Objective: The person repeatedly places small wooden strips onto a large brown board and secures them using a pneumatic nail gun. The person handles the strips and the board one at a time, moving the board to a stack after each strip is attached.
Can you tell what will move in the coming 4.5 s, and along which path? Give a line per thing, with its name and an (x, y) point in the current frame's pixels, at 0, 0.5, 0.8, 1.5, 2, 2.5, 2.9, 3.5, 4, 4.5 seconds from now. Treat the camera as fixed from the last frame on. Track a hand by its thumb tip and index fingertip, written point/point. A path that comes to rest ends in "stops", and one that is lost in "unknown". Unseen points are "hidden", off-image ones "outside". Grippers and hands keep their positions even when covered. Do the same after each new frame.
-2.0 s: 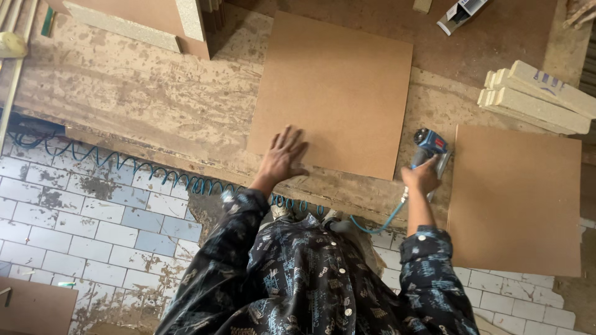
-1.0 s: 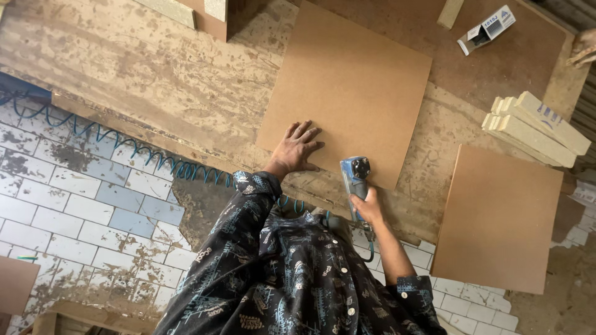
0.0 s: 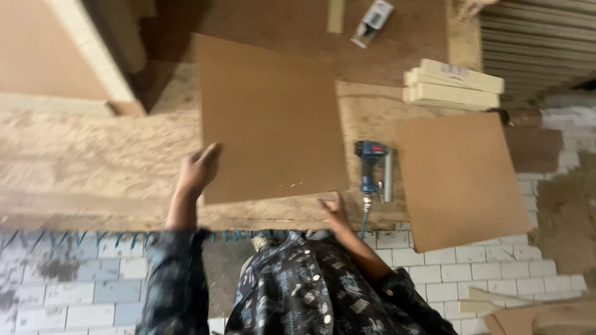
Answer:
large brown square board: (268, 123) (270, 128) (280, 122) (301, 91) (279, 93) stops
wooden strip with purple print: (462, 75) (462, 75) (482, 95) (381, 209) (282, 186) (331, 189) (357, 125) (389, 109) (373, 111) (354, 127)
left hand: (216, 151)/(216, 166) (307, 186)/(309, 190) (303, 190)/(306, 193) (318, 159)/(321, 164) (225, 181)/(215, 173) (271, 163)/(266, 139) (277, 161)/(269, 139) stops
right hand: (326, 200)/(341, 183) (430, 127)/(443, 109) (483, 113)/(491, 91) (388, 222)/(390, 202) (302, 196)/(307, 170) (347, 219)/(344, 215) (351, 176)/(372, 158) (356, 163)/(381, 144) (365, 162)/(365, 156) (364, 168)/(374, 148)

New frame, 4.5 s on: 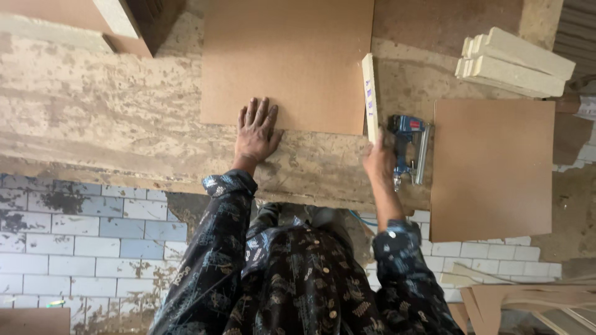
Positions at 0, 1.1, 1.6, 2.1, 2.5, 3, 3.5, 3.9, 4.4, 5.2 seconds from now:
large brown square board: (286, 58) (286, 58) (286, 58) (286, 58) (286, 58) (292, 50) (292, 90) (288, 90) (291, 88) (293, 83)
wooden strip with purple print: (371, 99) (385, 83) (380, 86) (373, 101) (290, 177) (283, 166) (283, 166) (283, 166) (283, 166) hidden
left hand: (281, 130)/(274, 104) (279, 129)/(273, 104) (279, 128)/(273, 102) (281, 129)/(274, 103) (237, 128)/(216, 107) (220, 117)/(202, 102) (236, 173)/(215, 149) (232, 165)/(214, 150) stops
right hand: (373, 144)/(388, 123) (371, 143)/(387, 126) (370, 137)/(384, 121) (369, 144)/(381, 129) (325, 193)/(326, 170) (346, 133)/(362, 111) (333, 176)/(351, 157) (331, 170)/(350, 154) stops

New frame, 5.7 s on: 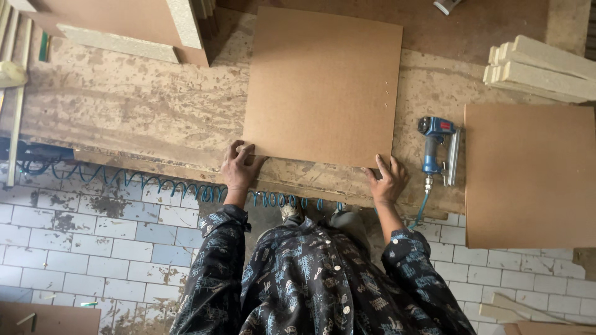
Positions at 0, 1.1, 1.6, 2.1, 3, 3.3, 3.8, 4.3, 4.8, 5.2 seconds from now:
large brown square board: (324, 87) (313, 91) (313, 91) (313, 91) (322, 80) (326, 82) (342, 72) (341, 65) (336, 73) (329, 86)
blue pneumatic nail gun: (438, 143) (311, 166) (337, 171) (405, 153) (430, 152) stops
pale wooden strip: hidden hidden hidden (546, 91) (546, 91) (554, 88) (518, 104) (345, 152) (330, 154) (330, 154)
left hand: (265, 158)/(253, 149) (295, 168)/(283, 138) (294, 169)/(283, 138) (275, 145)/(253, 126) (328, 157)/(329, 161) (341, 157)/(346, 165) (344, 139)/(334, 147) (267, 151)/(259, 145) (271, 137)/(256, 123) (285, 175)/(268, 155)
right hand: (364, 171)/(378, 156) (317, 186)/(321, 181) (340, 188)/(344, 182) (398, 170)/(415, 156) (447, 121)/(461, 104) (520, 109)/(533, 81) (486, 123)/(501, 102) (334, 163)/(339, 137) (390, 166)/(394, 143) (377, 177)/(392, 159)

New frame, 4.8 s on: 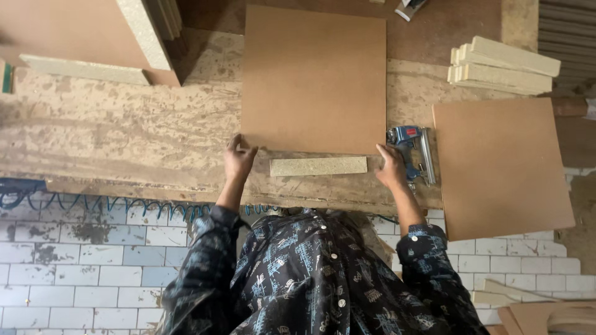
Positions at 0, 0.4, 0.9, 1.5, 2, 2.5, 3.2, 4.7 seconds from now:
large brown square board: (315, 81) (309, 93) (314, 81) (318, 81) (321, 80) (321, 80) (321, 80) (294, 87)
blue pneumatic nail gun: (410, 149) (410, 149) (410, 149) (410, 149) (410, 149) (421, 155) (344, 156) (424, 132)
left hand: (256, 148)/(240, 135) (274, 185)/(254, 167) (267, 152)/(250, 141) (268, 153)/(253, 144) (274, 154)/(258, 144) (274, 154)/(258, 146) (271, 153)/(256, 144) (340, 157)/(344, 165)
right hand: (375, 167)/(377, 144) (364, 178)/(377, 159) (361, 162)/(370, 149) (361, 159)/(373, 151) (396, 167)/(412, 151) (408, 170)/(419, 163) (347, 175)/(351, 163) (422, 110)/(432, 94)

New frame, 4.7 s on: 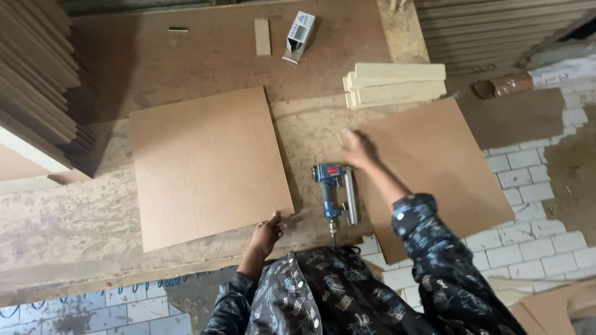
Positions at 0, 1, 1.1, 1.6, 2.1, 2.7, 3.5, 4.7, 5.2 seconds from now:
large brown square board: (209, 166) (218, 155) (218, 155) (206, 160) (215, 161) (215, 159) (206, 167) (206, 167) (199, 174)
blue pneumatic nail gun: (333, 188) (333, 188) (333, 188) (333, 188) (333, 188) (333, 188) (333, 180) (298, 206) (326, 179)
pale wooden strip: (400, 73) (281, 217) (266, 236) (191, 256) (191, 256) hidden hidden hidden hidden
left hand: (277, 213)/(285, 219) (237, 242)/(238, 237) (225, 245)/(223, 238) (185, 262)/(160, 244) (188, 249)/(177, 235) (185, 246)/(177, 238) (214, 244)/(211, 224) (215, 248)/(210, 219) (222, 256)/(205, 234)
right hand: (339, 148)/(345, 130) (302, 220)/(294, 201) (276, 241)/(265, 222) (277, 232)/(278, 209) (283, 234)/(285, 209) (283, 220)/(287, 210) (324, 196)/(340, 182) (300, 220)/(306, 205) (278, 207)/(293, 191)

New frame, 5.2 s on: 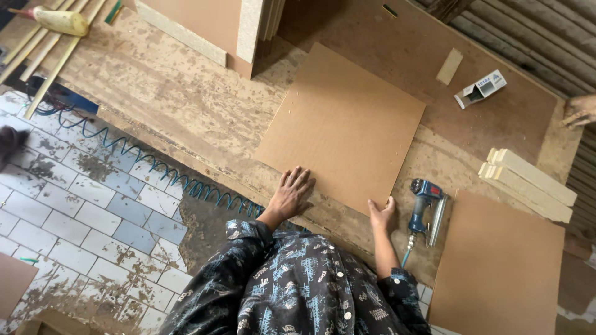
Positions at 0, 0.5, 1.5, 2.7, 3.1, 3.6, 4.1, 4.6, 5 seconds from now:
large brown square board: (341, 128) (320, 164) outside (276, 37) (276, 37) (276, 37) hidden hidden hidden
large brown square board: (498, 268) (498, 268) (498, 268) (567, 321) (558, 234) (366, 159) (347, 159) (344, 154) (343, 149)
stack of pale wooden strips: (528, 185) (528, 185) (528, 185) (528, 185) (528, 185) (528, 185) (517, 203) (522, 216) (516, 221)
left hand: (313, 204)/(313, 177) (282, 193)/(293, 183) outside (350, 241)/(359, 215) (408, 254)/(413, 247) (327, 212)/(325, 210) (316, 214)/(316, 217) (316, 209)/(315, 214) (317, 205)/(316, 208)
right hand: (372, 200)/(391, 195) (424, 211)/(413, 199) (406, 270)/(414, 270) (516, 313)/(516, 305) (487, 330)/(499, 323) (416, 232)/(412, 229) (514, 213)/(523, 188) (501, 227)/(523, 206) (460, 261)/(491, 253)

